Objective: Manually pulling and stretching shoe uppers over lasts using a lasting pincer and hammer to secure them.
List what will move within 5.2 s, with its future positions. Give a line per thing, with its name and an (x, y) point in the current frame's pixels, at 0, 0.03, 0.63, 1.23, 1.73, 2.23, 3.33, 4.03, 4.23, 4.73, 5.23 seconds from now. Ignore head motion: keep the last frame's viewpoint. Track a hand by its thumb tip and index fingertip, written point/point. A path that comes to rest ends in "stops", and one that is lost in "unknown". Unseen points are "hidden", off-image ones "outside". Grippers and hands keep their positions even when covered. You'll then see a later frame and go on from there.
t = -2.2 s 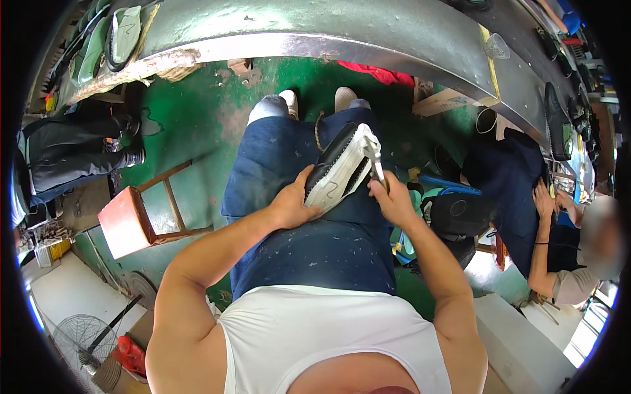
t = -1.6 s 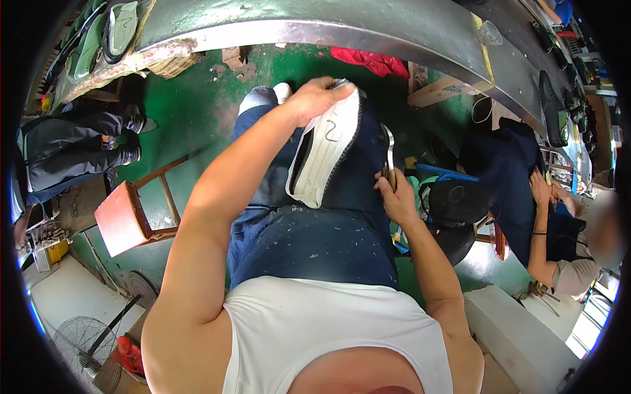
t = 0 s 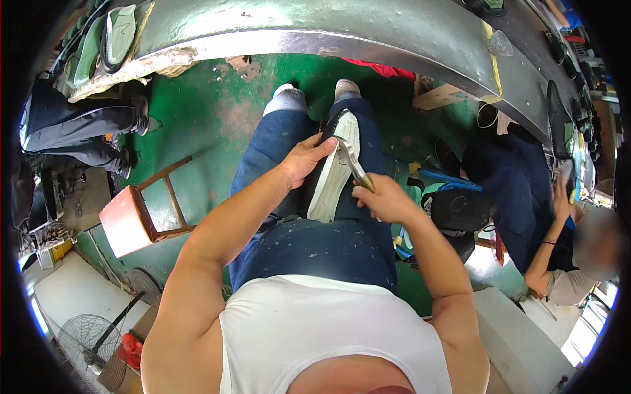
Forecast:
metal lasting pincers: (355, 165) (358, 165) (381, 171) (373, 173) (351, 180) (364, 195) (364, 141) (400, 174) (396, 177) (362, 181) (373, 145)
black shoe on green last: (333, 165) (334, 165) (336, 165) (336, 166) (333, 165) (340, 167) (338, 165) (330, 147) (348, 167) (346, 164) (341, 160)
left hand: (339, 137)/(338, 135) (340, 137)/(338, 135) (350, 141)/(344, 135) (354, 146)/(343, 137) (348, 146)/(338, 140) (348, 168)/(340, 138) (331, 189)/(318, 149) (273, 100)/(335, 106) (332, 172)/(333, 147) (333, 159)/(330, 146) (331, 159)/(324, 140)
right hand: (355, 191)/(361, 196) (355, 189)/(361, 195) (388, 188)/(376, 191) (389, 200)/(388, 190) (368, 196)/(371, 184) (373, 211)/(378, 207) (368, 160)/(373, 172) (399, 185)/(384, 191) (388, 194)/(384, 193) (373, 202)/(377, 182) (371, 182)/(377, 185)

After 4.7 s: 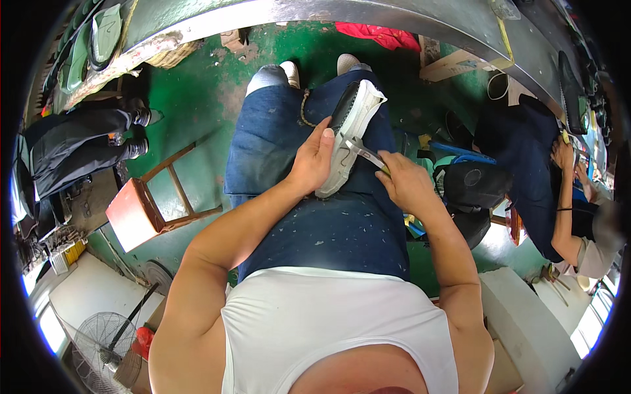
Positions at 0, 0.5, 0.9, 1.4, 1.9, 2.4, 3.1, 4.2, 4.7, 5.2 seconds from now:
metal lasting pincers: (367, 155) (375, 114) (351, 139) (394, 130) (394, 69) (366, 111) (402, 122) (466, 17) (482, 41) (487, 43)
black shoe on green last: (349, 138) (343, 134) (340, 137) (341, 132) (331, 85) (307, 138) (295, 142) outside stops
left hand: (333, 132)/(330, 120) (332, 133)/(323, 114) (334, 147)/(322, 118) (340, 132)/(327, 116) (352, 153)/(311, 74) (307, 181)/(291, 124) (235, 200)/(268, 144) outside outside unknown
right hand: (380, 176)/(382, 154) (375, 154)/(383, 158) (361, 156)/(374, 155) (393, 141)/(382, 151) (367, 104)/(369, 87) (357, 144)/(361, 136) (396, 146)/(402, 136) (467, 33)/(480, 17) (482, 50)/(491, 35) (480, 42)/(492, 42)

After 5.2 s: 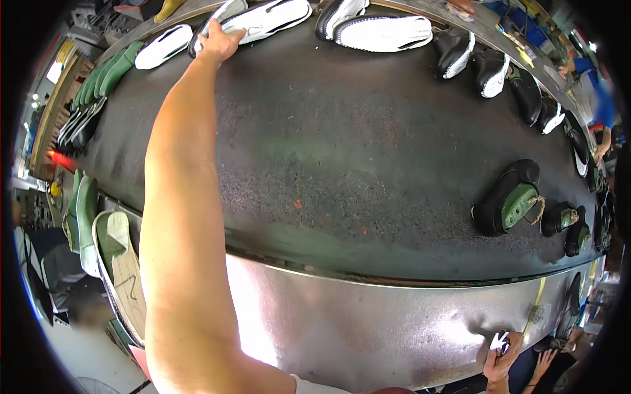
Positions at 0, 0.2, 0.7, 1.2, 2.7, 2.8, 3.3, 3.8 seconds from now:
metal lasting pincers: (500, 344) (499, 344) (491, 341) (484, 321) (415, 387) (409, 393) outside outside
black shoe on green last: (268, 19) (270, 20) (260, 28) (239, 202) outside outside outside outside
black shoe on green last: (219, 22) (224, 25) (223, 25) (196, 150) (197, 390) stops
left hand: (246, 29)/(215, 18) (258, 37)/(224, 30) (250, 41)/(220, 49) (197, 219)/(175, 205) outside outside outside outside
right hand: (493, 349)/(507, 335) (493, 349)/(506, 336) (485, 348)/(500, 337) (481, 333)/(497, 323) outside/(400, 389) outside/(398, 393) outside outside

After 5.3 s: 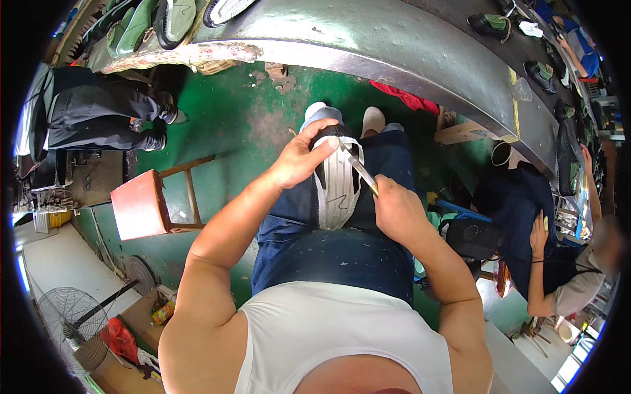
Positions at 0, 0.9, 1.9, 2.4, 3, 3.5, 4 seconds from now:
metal lasting pincers: (359, 167) (419, 117) (386, 202) (378, 206) (393, 183) (396, 175) (389, 197)
black shoe on green last: (338, 179) (353, 172) (366, 185) (372, 185) (376, 180) stops
left hand: (335, 143)/(339, 124) (358, 129)/(362, 117) (350, 194)/(365, 168) (353, 193)/(353, 173) (365, 183)/(372, 161) (371, 199)/(384, 175) (353, 207)/(355, 162)
right hand: (376, 195)/(379, 187) (409, 134)/(395, 126) (393, 223)/(396, 209) (397, 227)/(399, 211) (403, 205)/(407, 188) (400, 191)/(403, 185) (391, 214)/(391, 206)

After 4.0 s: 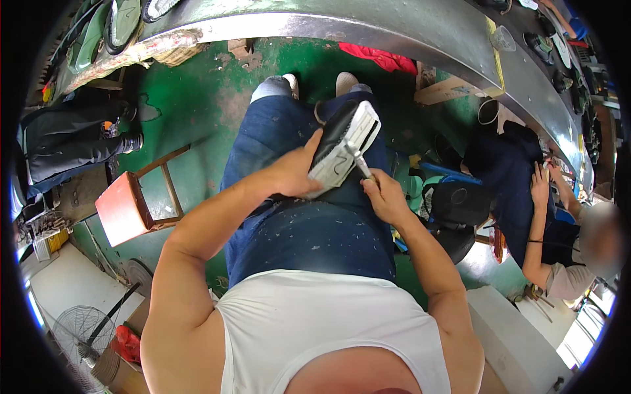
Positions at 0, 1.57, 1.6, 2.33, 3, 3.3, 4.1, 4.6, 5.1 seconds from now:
metal lasting pincers: (361, 164) (352, 157) (355, 156) (361, 158) (355, 135) (354, 179) (355, 195) (360, 207) (375, 140)
left hand: (320, 179)/(317, 130) (335, 134)/(332, 117) (337, 135)/(331, 116) (334, 140)/(344, 120) (335, 143)/(324, 116) (341, 143)/(336, 128) (339, 165)/(334, 133) (329, 187)/(317, 141) (335, 147)/(321, 119)
right hand: (364, 183)/(366, 174) (354, 185)/(353, 182) (358, 181)/(358, 174) (367, 171)/(354, 177) (363, 159)/(371, 163) (371, 199)/(371, 178) (368, 215)/(370, 204) (374, 221)/(374, 218) (373, 153)/(368, 163)

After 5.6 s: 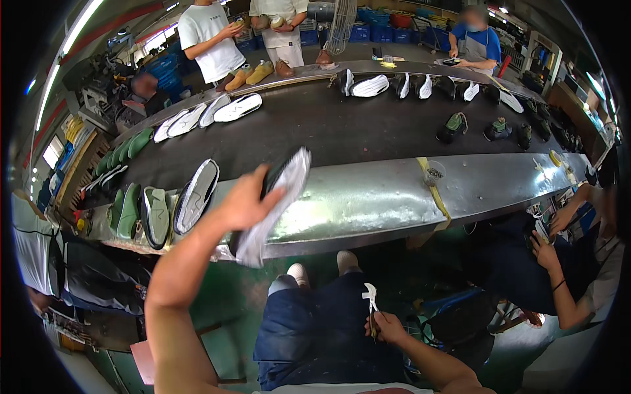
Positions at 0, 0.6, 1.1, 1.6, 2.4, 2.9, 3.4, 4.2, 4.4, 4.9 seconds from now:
metal lasting pincers: (372, 305) (374, 301) (372, 302) (370, 304) (336, 327) (324, 304) (345, 282) (342, 360) hidden hidden
black shoe on green last: (273, 205) (280, 145) (280, 145) (280, 145) (280, 145) (280, 145) (280, 145) (280, 145) hidden hidden
black shoe on green last: (196, 196) (196, 196) (202, 199) (224, 283) (312, 337) (309, 326) (325, 324) (326, 308) (346, 331) (340, 345)
left hand: (282, 193)/(272, 175) (273, 153)/(267, 148) (212, 182)/(205, 162) (219, 275)/(187, 241) (308, 309)/(309, 292) (300, 297)/(303, 282) (316, 321)/(324, 293) (325, 319)/(310, 282) (341, 352)/(337, 306) (298, 285)/(308, 292)
right hand: (375, 312)/(367, 321) (379, 307)/(368, 317) (377, 308)/(365, 318) (372, 311)/(365, 318) (340, 347)/(336, 341) (332, 319)/(334, 311) (341, 299)/(343, 297) (360, 340)/(352, 340) (360, 312)/(339, 326) (355, 328)/(340, 335)

